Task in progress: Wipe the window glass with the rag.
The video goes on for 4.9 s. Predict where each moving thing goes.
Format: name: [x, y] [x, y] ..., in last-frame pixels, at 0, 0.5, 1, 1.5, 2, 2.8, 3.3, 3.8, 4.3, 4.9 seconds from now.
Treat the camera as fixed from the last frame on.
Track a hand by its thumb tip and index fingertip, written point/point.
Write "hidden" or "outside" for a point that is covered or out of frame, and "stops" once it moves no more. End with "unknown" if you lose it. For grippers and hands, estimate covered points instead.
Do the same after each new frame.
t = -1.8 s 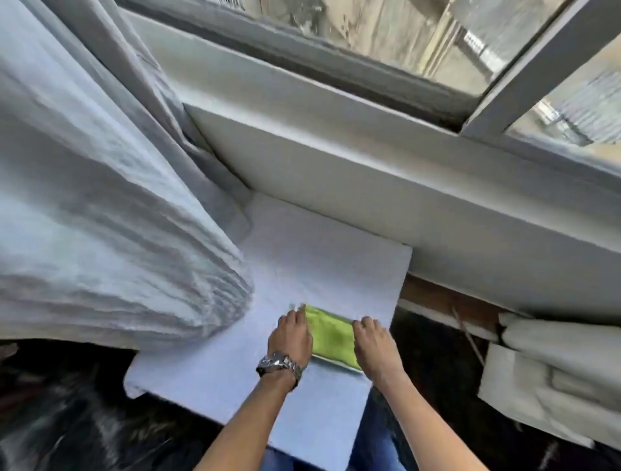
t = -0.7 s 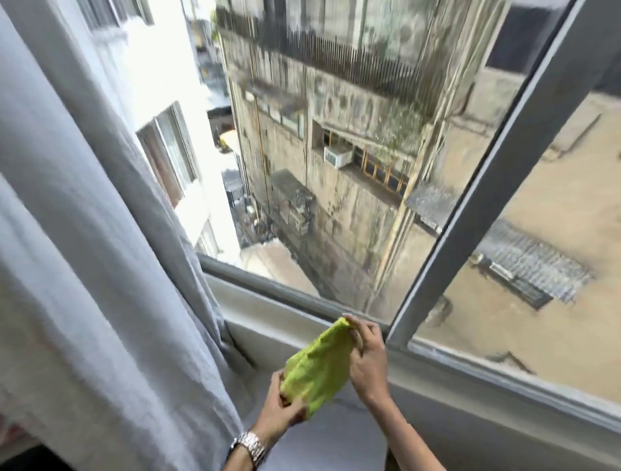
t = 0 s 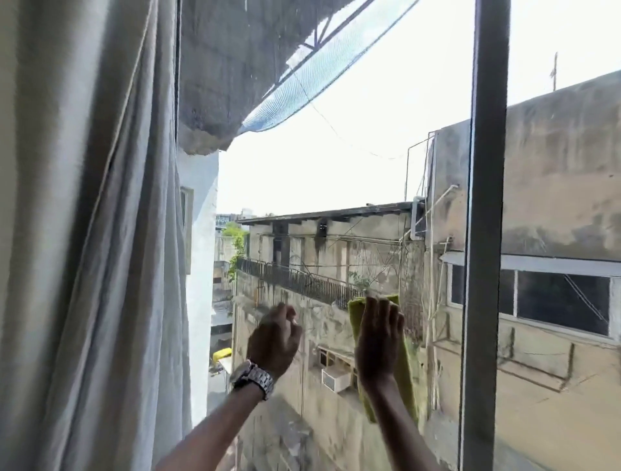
lime-green folded rag: [363, 443] [381, 346] [342, 402] [359, 314] [362, 320] [335, 348] [313, 339] [365, 314] [364, 323] [377, 314]

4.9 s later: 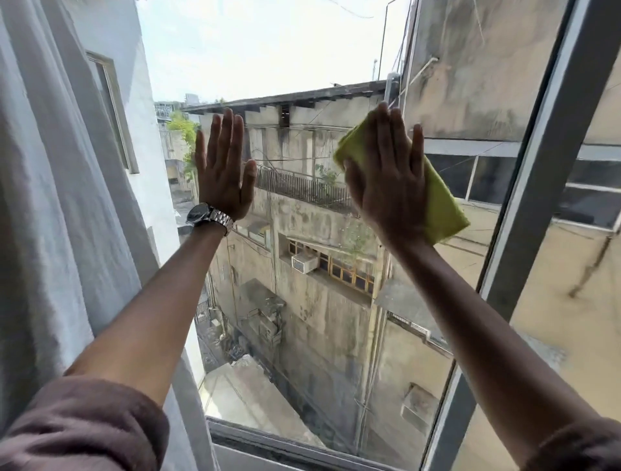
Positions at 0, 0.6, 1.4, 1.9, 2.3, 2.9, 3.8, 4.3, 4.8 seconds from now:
lime-green folded rag: [403, 181] [345, 269] [304, 200] [359, 256] [335, 260] [374, 240] [367, 247] [375, 126] [394, 307]
left hand: [248, 159]/[234, 119] [247, 159]/[233, 120] [225, 154]/[206, 122] [233, 158]/[213, 126] [243, 177]/[224, 137] [252, 183]/[230, 150] stops
right hand: [355, 156]/[382, 115] [309, 236]/[342, 210] [266, 175]/[287, 140] [320, 232]/[345, 199] [302, 234]/[336, 207] [352, 212]/[370, 184] [326, 237]/[329, 204] [336, 86]/[359, 38] [363, 310]/[348, 272]

